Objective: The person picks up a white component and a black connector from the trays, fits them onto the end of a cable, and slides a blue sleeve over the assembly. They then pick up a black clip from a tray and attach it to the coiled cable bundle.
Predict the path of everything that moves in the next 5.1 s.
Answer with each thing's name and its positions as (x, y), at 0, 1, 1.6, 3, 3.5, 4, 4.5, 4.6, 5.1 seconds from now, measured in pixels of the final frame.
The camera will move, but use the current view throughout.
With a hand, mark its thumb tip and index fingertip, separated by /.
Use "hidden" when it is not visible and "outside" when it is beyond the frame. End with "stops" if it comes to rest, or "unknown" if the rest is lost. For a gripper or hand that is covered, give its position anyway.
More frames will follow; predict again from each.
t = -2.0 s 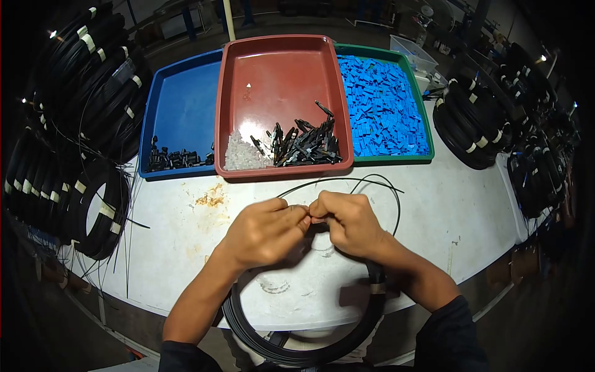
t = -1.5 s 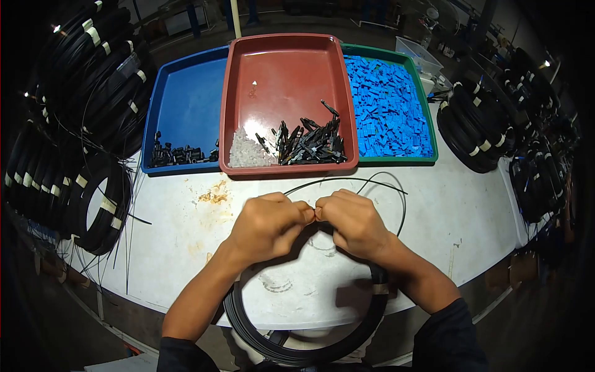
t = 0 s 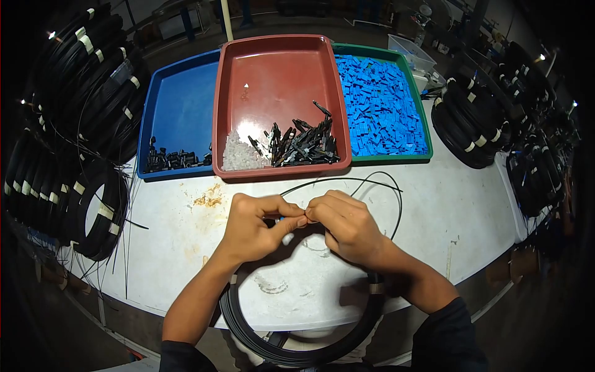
left hand: (302, 222)/(302, 213) (295, 225)/(299, 219) (299, 224)/(302, 216) (295, 222)/(298, 217) (300, 221)/(302, 218) (302, 212)/(289, 165) (304, 215)/(292, 182) (305, 216)/(295, 190) (300, 211)/(273, 165)
right hand: (319, 223)/(317, 218) (326, 214)/(319, 212) (322, 216)/(321, 214) (320, 210)/(318, 207) (324, 213)/(318, 210) (317, 206)/(319, 199) (319, 207)/(317, 201) (319, 208)/(318, 202) (318, 202)/(323, 196)

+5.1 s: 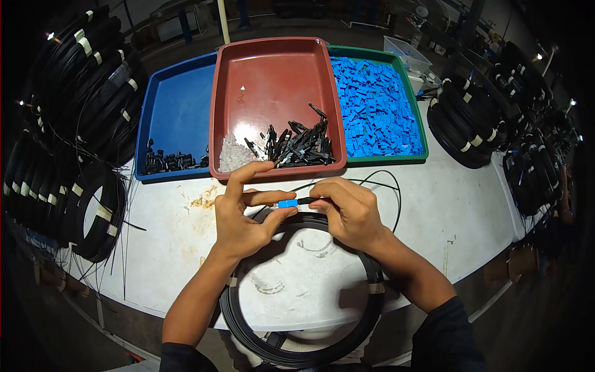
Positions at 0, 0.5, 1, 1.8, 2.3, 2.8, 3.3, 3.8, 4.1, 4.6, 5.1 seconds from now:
coiled black cable bundle: (302, 289) (303, 290) (302, 290) (295, 294) (274, 293) (274, 343) (304, 306) (306, 301) (304, 295) (301, 287) (299, 292)
blue connector sleeve: (287, 204) (287, 205) (289, 202) (271, 196) (281, 178) (331, 195) (385, 213) (411, 270) hidden hidden hidden
left hand: (296, 212)/(269, 166) (295, 208)/(270, 165) (294, 211)/(271, 162) (227, 340)/(220, 328) (225, 351)/(186, 316) outside outside (308, 365)/outside (309, 356)/(344, 362) (306, 341)/(344, 338) (326, 365)/(341, 342)
right hand: (313, 202)/(317, 196) (312, 204)/(316, 198) (313, 201)/(316, 194) (309, 223)/(295, 208) (303, 221)/(296, 194) (310, 196)/(352, 124) (329, 230)/(361, 204) (394, 246)/(383, 232) (411, 234)/(401, 219) (414, 175)/(416, 165) (310, 98)/(317, 97)

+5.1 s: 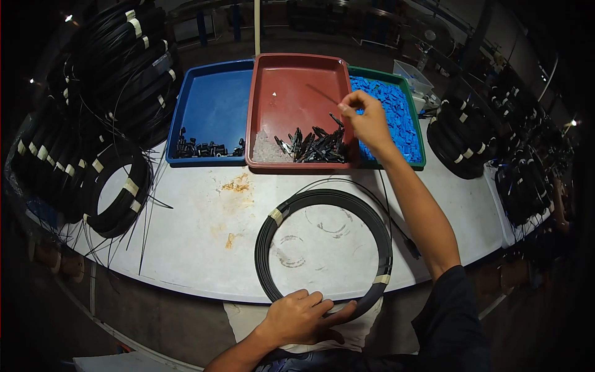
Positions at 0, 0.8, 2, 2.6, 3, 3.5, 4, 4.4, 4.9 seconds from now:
coiled black cable bundle: (324, 258) (309, 257) (291, 244) (284, 240) (282, 238) stops
left hand: (341, 333)/(357, 306) (312, 332)/(302, 305) (196, 172)/(197, 166) (178, 140)/(194, 130) (180, 148)/(186, 144) (174, 136)/(182, 130) (173, 147)/(180, 141) (171, 141)/(178, 134) (176, 144)/(184, 138)
right hand: (338, 108)/(342, 108) (288, 171)/(285, 166) (264, 184)/(264, 182) (263, 188)/(265, 187) stops

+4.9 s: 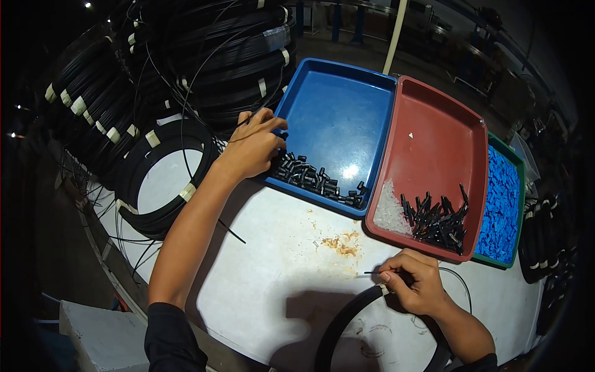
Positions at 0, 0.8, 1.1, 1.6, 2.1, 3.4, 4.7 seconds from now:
left hand: (271, 154)/(283, 149) (267, 157)/(276, 152) (272, 155)/(285, 147) (291, 161)/(292, 154) (318, 171)/(323, 165) (345, 189)/(353, 186) (349, 196)/(350, 193)

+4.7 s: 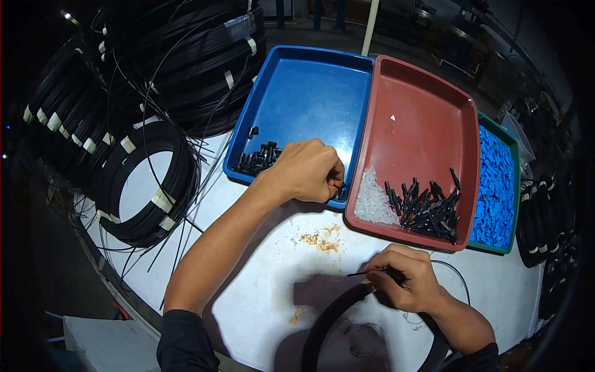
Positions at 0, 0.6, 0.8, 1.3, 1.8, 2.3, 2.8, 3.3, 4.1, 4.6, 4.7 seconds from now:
coiled black cable bundle: (375, 339) (385, 348) (392, 357) (397, 357) (409, 354) (408, 352) (409, 355) (410, 355) (420, 347) (421, 335) (418, 341)
small black connector cap: hidden (332, 176) (370, 199) (438, 250) (433, 261) (436, 265) (443, 276) hidden hidden hidden hidden
left hand: (327, 188)/(328, 184) (343, 184)/(339, 173) (373, 208)/(372, 199) (436, 257)/(437, 244) (430, 266)/(434, 253) (433, 271)/(436, 259) (434, 281)/(442, 270) (433, 279)/(440, 273) (432, 226)/(445, 220) (448, 229)/(452, 219) (452, 230)/(457, 216)
right hand: (370, 275)/(369, 270) (375, 273)/(378, 267) (392, 277)/(394, 272) (456, 256)/(457, 255) (457, 271)/(459, 274) (454, 273)/(456, 274) (449, 278)/(451, 278) (442, 282)/(449, 276) (454, 269)/(457, 266) (451, 268)/(453, 264) (450, 270)/(452, 267)

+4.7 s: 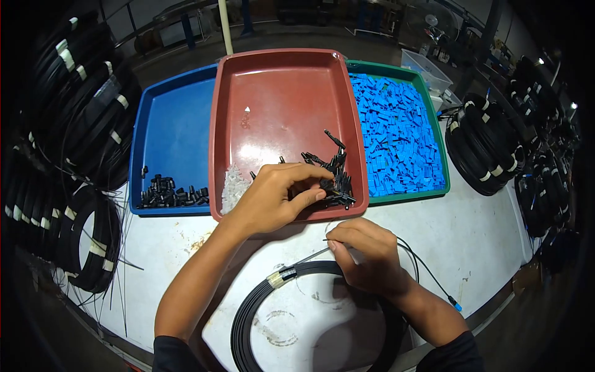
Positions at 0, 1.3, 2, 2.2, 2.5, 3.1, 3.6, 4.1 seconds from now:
coiled black cable bundle: (316, 325) (318, 345) (318, 343) (317, 344) (317, 344) (318, 345) stops
long black connector body: (324, 185) (305, 246) (307, 257) (307, 255) (306, 257) (297, 256) hidden hidden
left hand: (322, 197)/(327, 180) (303, 256)/(299, 241) (306, 263)/(307, 251) (305, 262)/(305, 250) (307, 263)/(308, 251) (302, 261)/(302, 251) (316, 272)/(317, 260) (316, 271)/(319, 266)
right hand: (334, 241)/(333, 237) (332, 255)/(332, 251) (327, 261)/(328, 255) (325, 264)/(326, 256) (326, 263)/(327, 257) (326, 262)/(326, 253) (338, 272)/(331, 268) (332, 265)/(337, 264)

